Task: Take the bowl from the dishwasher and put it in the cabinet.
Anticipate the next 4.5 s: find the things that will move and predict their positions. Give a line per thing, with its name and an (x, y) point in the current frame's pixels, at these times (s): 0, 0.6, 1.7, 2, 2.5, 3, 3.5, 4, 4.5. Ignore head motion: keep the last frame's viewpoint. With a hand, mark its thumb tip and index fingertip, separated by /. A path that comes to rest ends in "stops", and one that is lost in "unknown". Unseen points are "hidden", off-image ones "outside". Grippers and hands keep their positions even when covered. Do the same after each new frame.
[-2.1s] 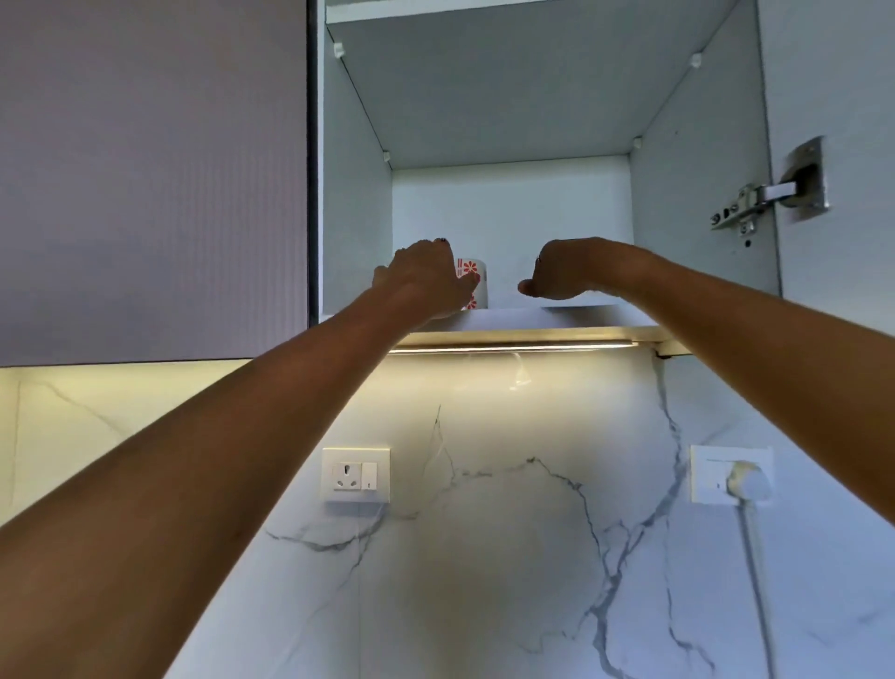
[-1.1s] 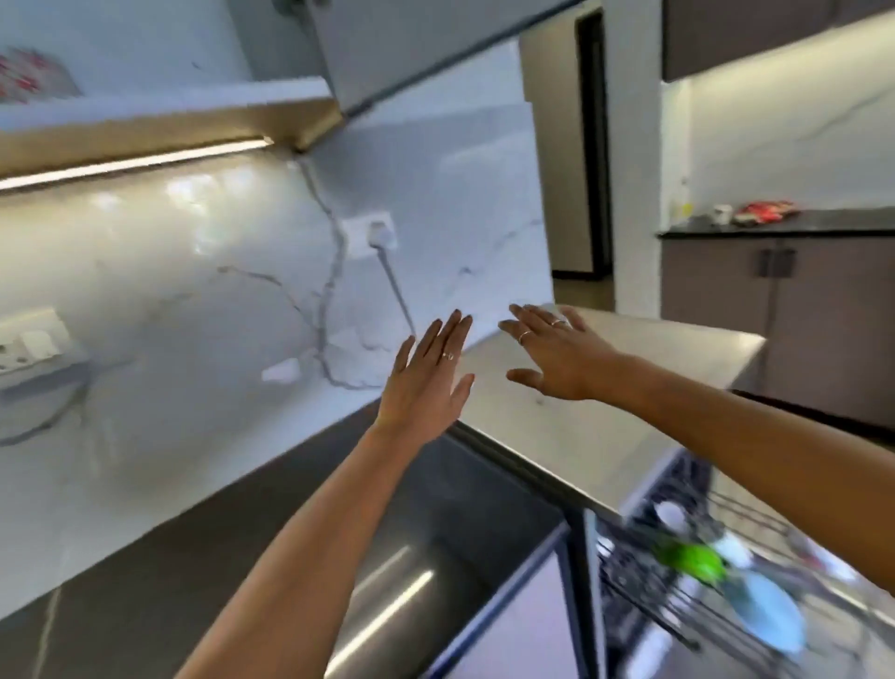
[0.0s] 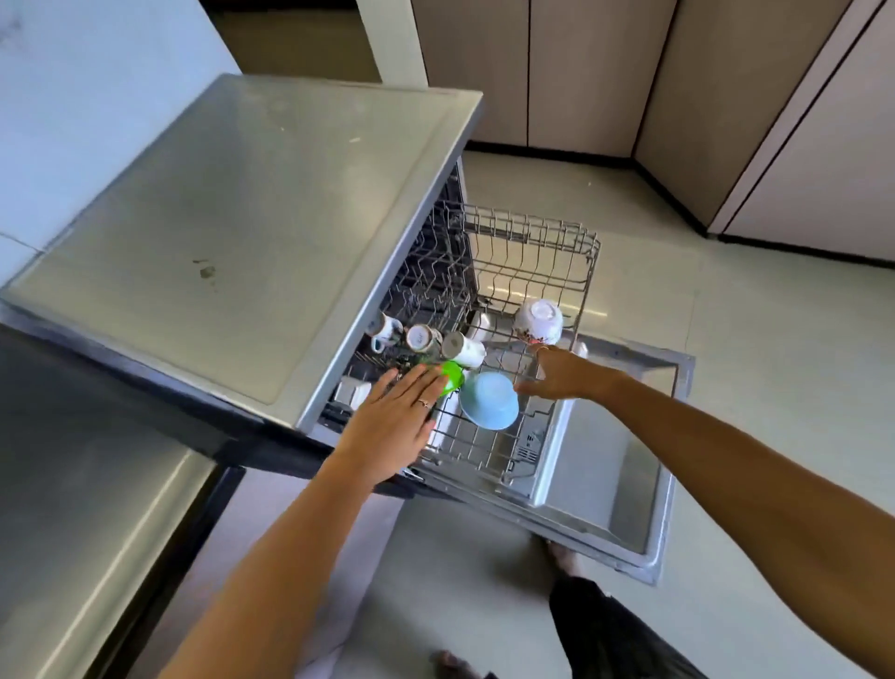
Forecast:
light blue bowl: (489, 400) (487, 397) (501, 377) (509, 367) (505, 390) (498, 382) (507, 406) (58, 649) hidden
white bowl with red flowers: (538, 322) (538, 322) (538, 322) (538, 322) (546, 325) (489, 297) (453, 388) outside hidden
left hand: (432, 424)/(438, 383) (435, 428)/(425, 385) (479, 360)/(467, 323) (533, 296)/(540, 266) (533, 345)/(558, 308) (492, 326)/(492, 269) (458, 439)/(457, 349) unknown
right hand: (513, 391)/(527, 362) (499, 408)/(501, 373) (495, 404)/(498, 342) (500, 393)/(511, 334) (491, 403)/(503, 348) (487, 408)/(498, 350) (497, 460)/(499, 369) outside unknown

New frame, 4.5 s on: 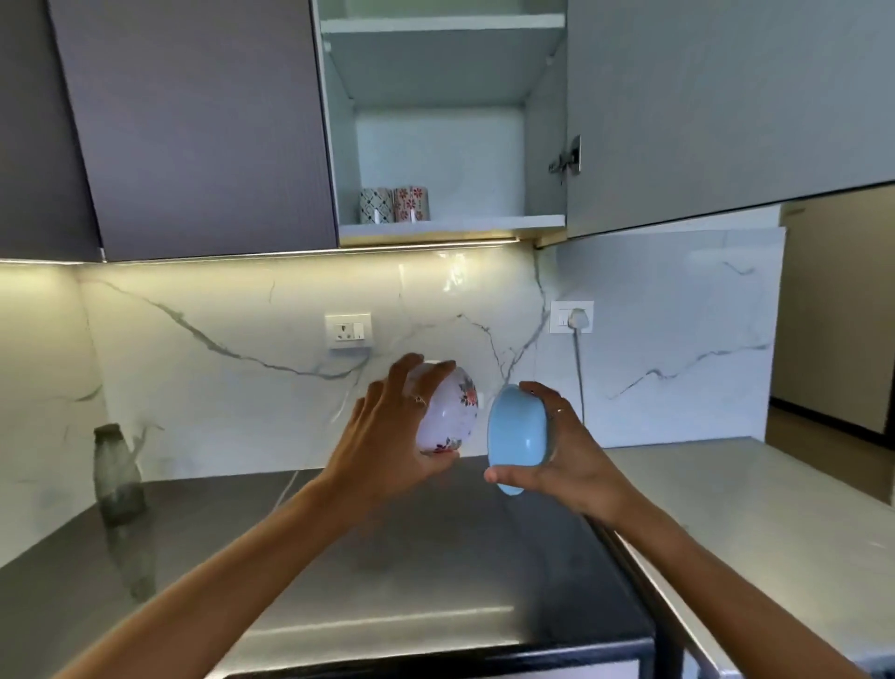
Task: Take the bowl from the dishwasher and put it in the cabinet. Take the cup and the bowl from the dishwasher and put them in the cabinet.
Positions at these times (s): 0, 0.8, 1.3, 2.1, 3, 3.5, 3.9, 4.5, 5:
light blue bowl: (517, 435) (522, 206) (498, 174) (496, 209) (492, 213) (498, 213) hidden hidden hidden
white bowl with red flowers: (443, 407) (464, 200) (449, 176) (458, 211) (457, 214) (455, 214) hidden hidden hidden
left hand: (461, 457)/(449, 362) (470, 240)/(467, 162) (460, 204)/(450, 151) (466, 220)/(470, 214) (445, 218)/(449, 219) (440, 202)/(445, 202) (484, 189)/(492, 169) (638, 412)/(670, 394) outside
right hand: (488, 480)/(517, 385) (509, 245)/(530, 170) (485, 197)/(503, 140) (483, 214)/(495, 207) (507, 211)/(500, 214) (509, 197)/(501, 199) (510, 206)/(513, 190) (670, 426)/(677, 408) outside

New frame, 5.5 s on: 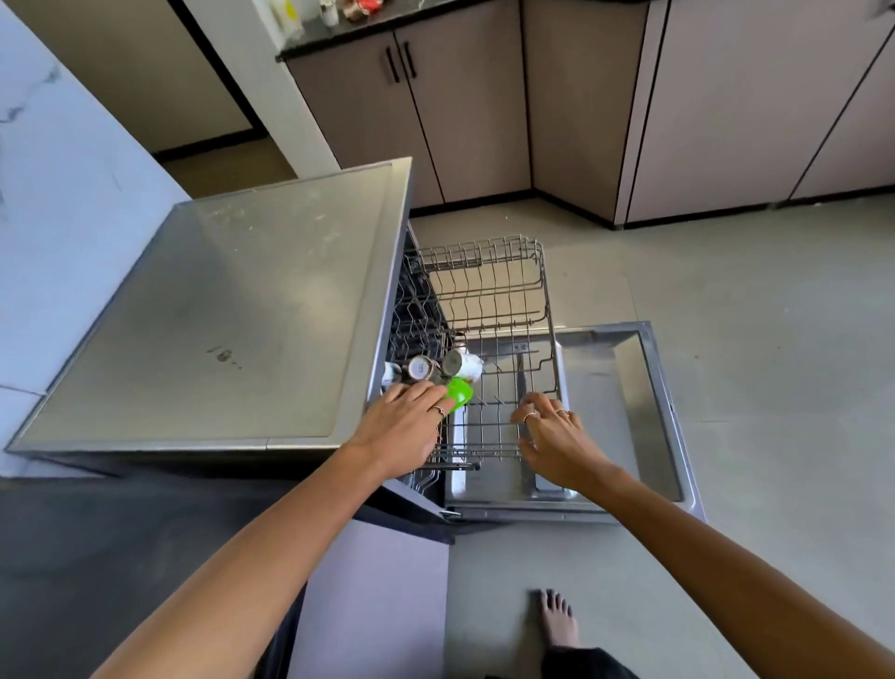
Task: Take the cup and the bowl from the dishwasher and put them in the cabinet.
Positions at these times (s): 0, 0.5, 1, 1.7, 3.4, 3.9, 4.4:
green bowl: (457, 393) (457, 393) (457, 393) (434, 394) (447, 398) (443, 406) (439, 415)
left hand: (437, 423)/(459, 388) (401, 429)/(412, 419) (422, 395)/(428, 403) (422, 391)/(422, 403) stops
right hand: (520, 440)/(511, 415) (483, 431)/(478, 410) (461, 427)/(456, 403) (421, 396)/(453, 374) (437, 416)/(443, 385) unknown

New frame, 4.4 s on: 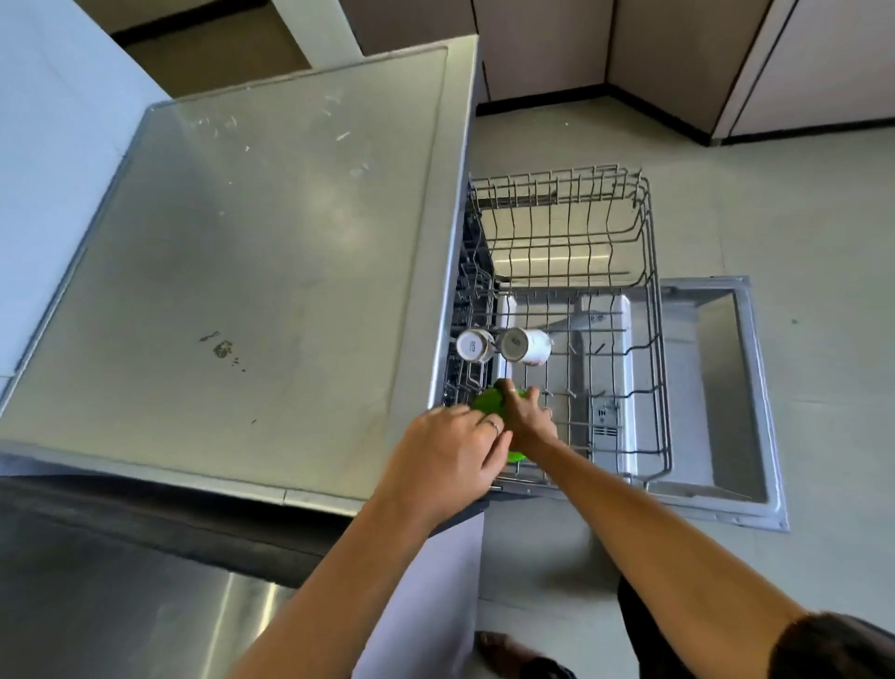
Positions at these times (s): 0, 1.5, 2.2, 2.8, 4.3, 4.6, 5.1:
green bowl: (498, 417) (566, 361) (410, 367) hidden hidden hidden hidden
white cup with blue flowers: (475, 344) (500, 339) (288, 550) hidden hidden hidden hidden
left hand: (503, 435)/(488, 445) (515, 354)/(493, 326) (362, 556)/(283, 507) unknown
right hand: (492, 420)/(502, 380) (548, 401)/(562, 325) (411, 494)/(364, 281) unknown

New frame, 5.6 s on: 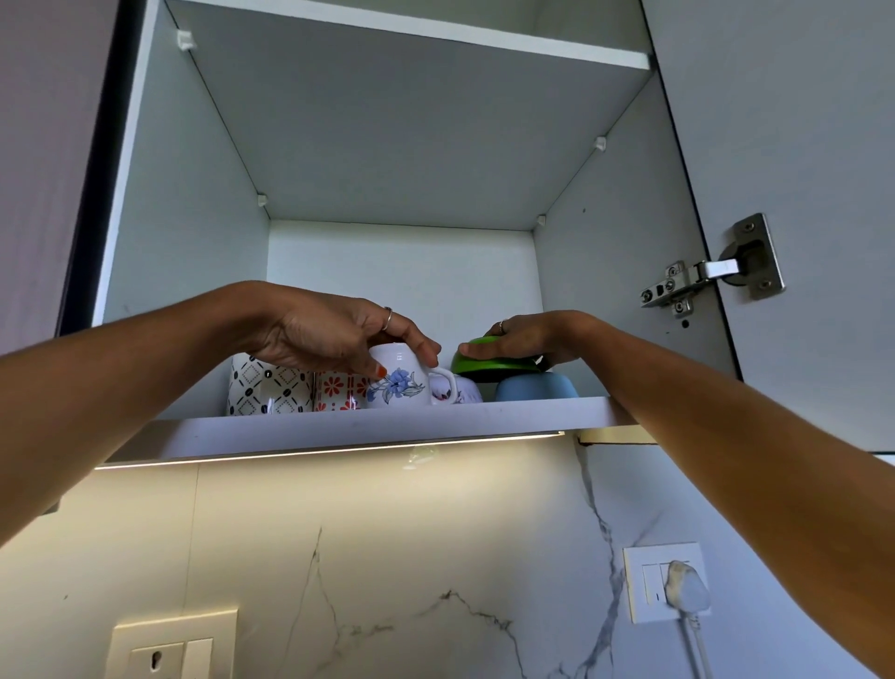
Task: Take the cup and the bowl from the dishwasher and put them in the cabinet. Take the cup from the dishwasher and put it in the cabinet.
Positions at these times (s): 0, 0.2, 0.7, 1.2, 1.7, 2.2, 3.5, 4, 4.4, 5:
white cup with blue flowers: (400, 378) (401, 378) (401, 378) (407, 378) (414, 375) (426, 379) stops
left hand: (375, 379)/(431, 372) (378, 382)/(433, 373) (412, 364)/(415, 348) (413, 374)/(415, 350) (428, 370)/(414, 342) outside/(894, 586) unknown
right hand: (459, 345)/(486, 349) (459, 340)/(485, 349) (462, 346)/(491, 354) (463, 327)/(493, 345) (507, 285)/(533, 305) outside unknown

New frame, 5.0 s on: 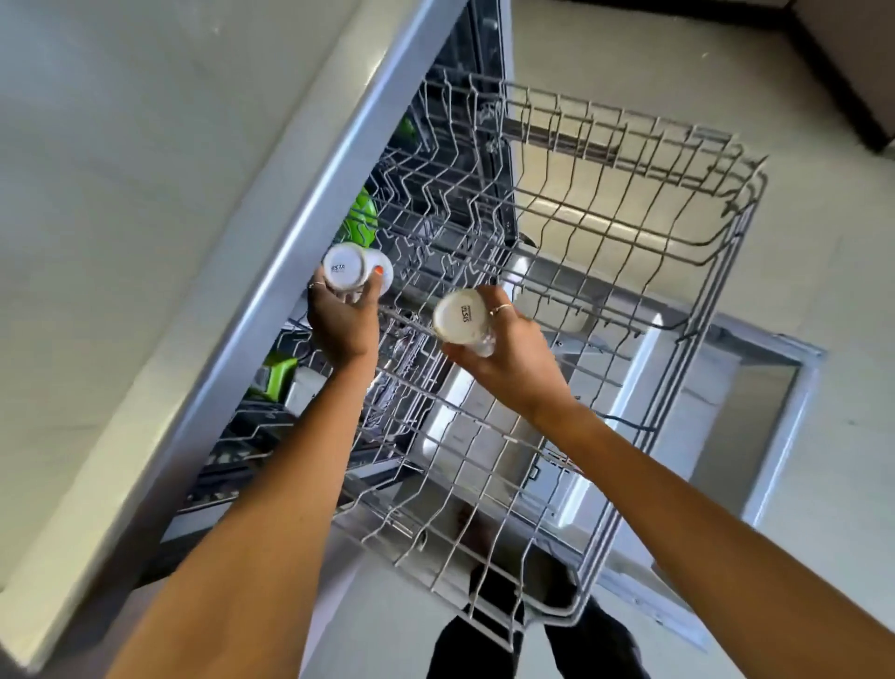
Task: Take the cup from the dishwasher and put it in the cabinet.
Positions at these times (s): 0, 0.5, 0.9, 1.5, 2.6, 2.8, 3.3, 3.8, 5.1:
white cup with blue flowers: (355, 270) (443, 287) hidden hidden hidden hidden hidden hidden hidden
white cup with gold paisley pattern: (466, 321) (661, 339) hidden hidden hidden hidden hidden hidden hidden
left hand: (382, 268)/(334, 265) (521, 348)/(399, 251) unknown
right hand: (443, 343)/(470, 295) (580, 438)/(675, 279) unknown

